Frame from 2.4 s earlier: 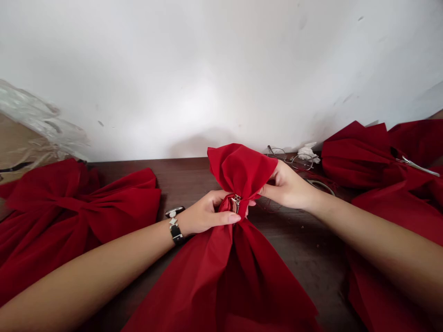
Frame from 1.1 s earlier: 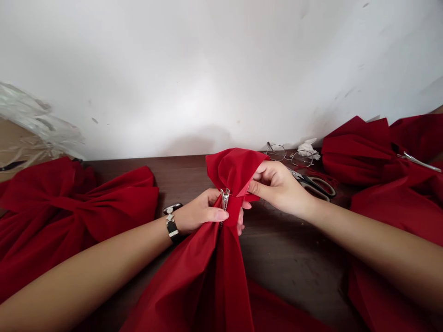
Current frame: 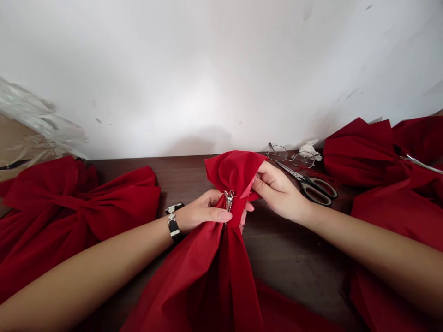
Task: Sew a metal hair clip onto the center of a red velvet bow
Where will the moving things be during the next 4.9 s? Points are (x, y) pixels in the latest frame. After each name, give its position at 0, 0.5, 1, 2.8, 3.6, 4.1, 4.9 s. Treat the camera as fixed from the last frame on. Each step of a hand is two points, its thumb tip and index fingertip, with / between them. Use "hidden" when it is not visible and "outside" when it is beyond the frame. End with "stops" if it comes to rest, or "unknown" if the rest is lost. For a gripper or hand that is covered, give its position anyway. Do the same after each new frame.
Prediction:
red velvet bow: (227, 232) (226, 234) (217, 236) (230, 241) (230, 235) stops
silver metal hair clip: (229, 203) (228, 205) (224, 215) (233, 213) (231, 206) stops
left hand: (232, 217)/(250, 213) (232, 217)/(248, 212) (231, 203)/(237, 224) (245, 224)/(248, 191) (243, 223)/(243, 210) (240, 221)/(245, 210) (243, 222)/(242, 210)
right hand: (247, 178)/(246, 182) (248, 181)/(246, 186) (239, 190)/(235, 198) (238, 194)/(240, 193) (236, 194)/(247, 209) (238, 193)/(247, 209) (237, 197)/(247, 206)

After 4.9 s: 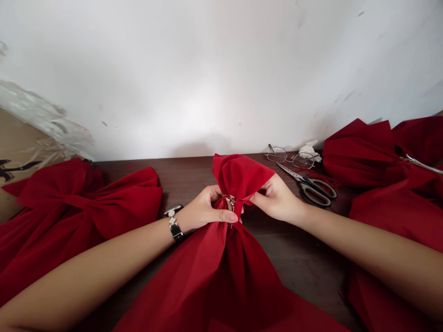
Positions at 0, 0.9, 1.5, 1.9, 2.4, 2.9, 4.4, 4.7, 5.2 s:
left hand: (241, 221)/(241, 210) (239, 218)/(242, 209) (240, 221)/(243, 209) (241, 219)/(244, 208) (236, 214)/(242, 202) (233, 216)/(242, 205) (231, 219)/(242, 213) (231, 219)/(242, 213) (235, 214)/(238, 200)
right hand: (235, 197)/(245, 205) (235, 196)/(246, 211) (232, 200)/(247, 208) (235, 196)/(249, 207) (239, 192)/(246, 204) (246, 187)/(244, 198) (249, 186)/(245, 196) (247, 190)/(247, 199) (245, 189)/(245, 197)

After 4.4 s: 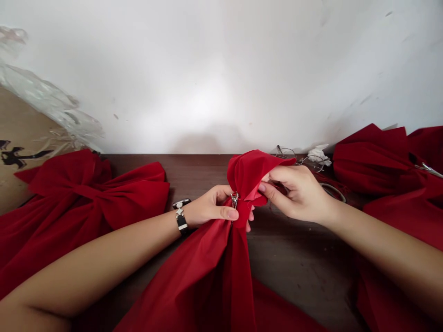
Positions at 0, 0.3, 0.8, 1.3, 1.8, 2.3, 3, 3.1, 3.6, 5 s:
red velvet bow: (234, 232) (233, 232) (234, 230) (236, 228) (235, 229) (234, 221) (237, 229) (237, 230) (237, 225) (221, 221)
silver metal hair clip: (235, 201) (235, 202) (236, 199) (237, 199) (239, 200) (241, 191) (241, 192) (241, 193) (240, 194) (224, 188)
sewing needle with red thread: hidden hidden hidden hidden hidden hidden (243, 196) (243, 197) (279, 165) hidden
left hand: (242, 217)/(252, 212) (242, 217)/(251, 212) (246, 212)/(247, 199) (249, 209)/(242, 198) (251, 212)/(254, 195) (252, 198)/(246, 182) (258, 209)/(248, 195) (259, 211)/(248, 198) (251, 204)/(248, 186) (219, 176)/(233, 187)
right hand: (260, 186)/(256, 195) (257, 189)/(257, 198) (255, 188)/(255, 196) (256, 192)/(256, 200) (252, 190)/(254, 195) (265, 181)/(253, 173) (247, 198)/(244, 201) (248, 199)/(247, 205) (278, 172)/(280, 171) (295, 232)/(268, 218)

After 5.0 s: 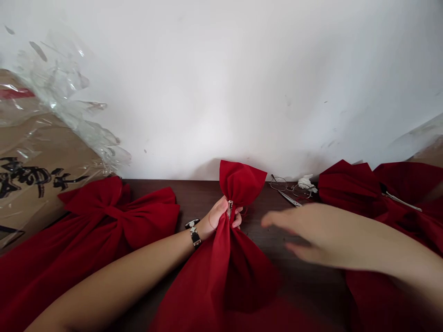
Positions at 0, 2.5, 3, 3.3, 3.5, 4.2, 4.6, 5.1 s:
red velvet bow: (227, 238) (226, 240) (225, 241) (226, 241) (226, 240) (229, 241) (234, 247) (237, 247)
silver metal hair clip: (230, 209) (225, 207) (224, 212) (225, 213) (226, 212) (230, 209) (235, 217) (241, 219)
sewing needle with red thread: hidden hidden hidden hidden hidden (287, 184) (240, 225) (249, 214)
left hand: (227, 199)/(237, 209) (220, 185)/(232, 215) (222, 189)/(232, 217) (234, 195)/(233, 217) (238, 200)/(232, 214) (247, 212)/(236, 213) (251, 221)/(243, 212) (253, 224)/(248, 212)

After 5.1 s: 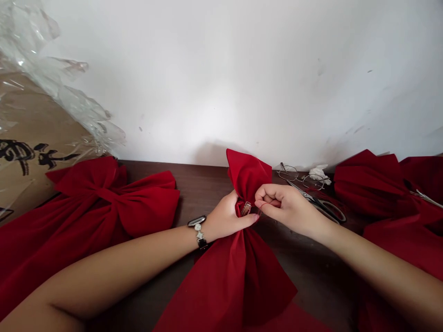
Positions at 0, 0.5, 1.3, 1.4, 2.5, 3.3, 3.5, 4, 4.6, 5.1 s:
red velvet bow: (241, 238) (244, 230) (244, 228) (243, 228) (239, 229) stops
sewing needle with red thread: (256, 205) (257, 205) (290, 170) (288, 173) (253, 203) (252, 202) (251, 203) (252, 204) stops
left hand: (259, 215)/(254, 202) (256, 206)/(253, 200) (252, 203)/(248, 196) (251, 202)/(249, 194) (252, 205)/(245, 194) (251, 207)/(245, 192) (251, 207)/(246, 191) (251, 209)/(244, 195) (251, 214)/(245, 199) (253, 213)/(250, 195)
right hand: (256, 204)/(262, 210) (264, 211)/(265, 213) (295, 173)/(292, 169) (292, 174)/(294, 177) (256, 205)/(258, 210) (257, 206)/(258, 210) (256, 207)/(257, 211) (256, 210)/(258, 214) (253, 211)/(258, 215) (249, 220)/(257, 216)

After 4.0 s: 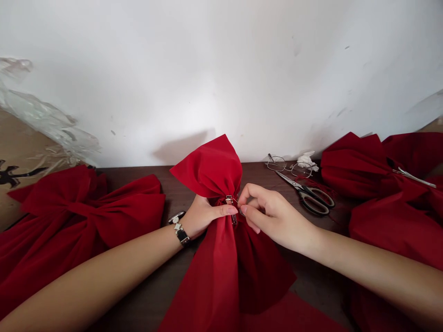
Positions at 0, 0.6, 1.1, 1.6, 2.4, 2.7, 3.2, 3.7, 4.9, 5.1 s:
red velvet bow: (228, 231) (229, 232) (228, 232) (231, 238) (236, 239) (230, 235) stops
silver metal hair clip: (231, 209) (233, 211) (231, 212) (235, 214) (238, 218) (232, 216) (236, 214) (237, 213) (239, 209) (237, 209)
sewing needle with red thread: (237, 203) (236, 205) (237, 206) (240, 213) hidden hidden (236, 202) (239, 208) stops
left hand: (237, 208)/(231, 193) (238, 213)/(232, 197) (238, 212)/(236, 192) (243, 223)/(241, 199) (241, 211)/(243, 198) (235, 207)/(239, 200) (239, 209)/(233, 194) (235, 206)/(231, 199) (231, 201)/(231, 197) (227, 197)/(231, 193)
right hand: (242, 208)/(244, 213) (239, 209)/(244, 214) (235, 221)/(244, 215) (234, 232)/(252, 224) (240, 218)/(258, 222) (258, 183)/(252, 188) (241, 205)/(245, 213) (244, 211)/(248, 219) (248, 212)/(252, 220) (243, 209)/(249, 216)

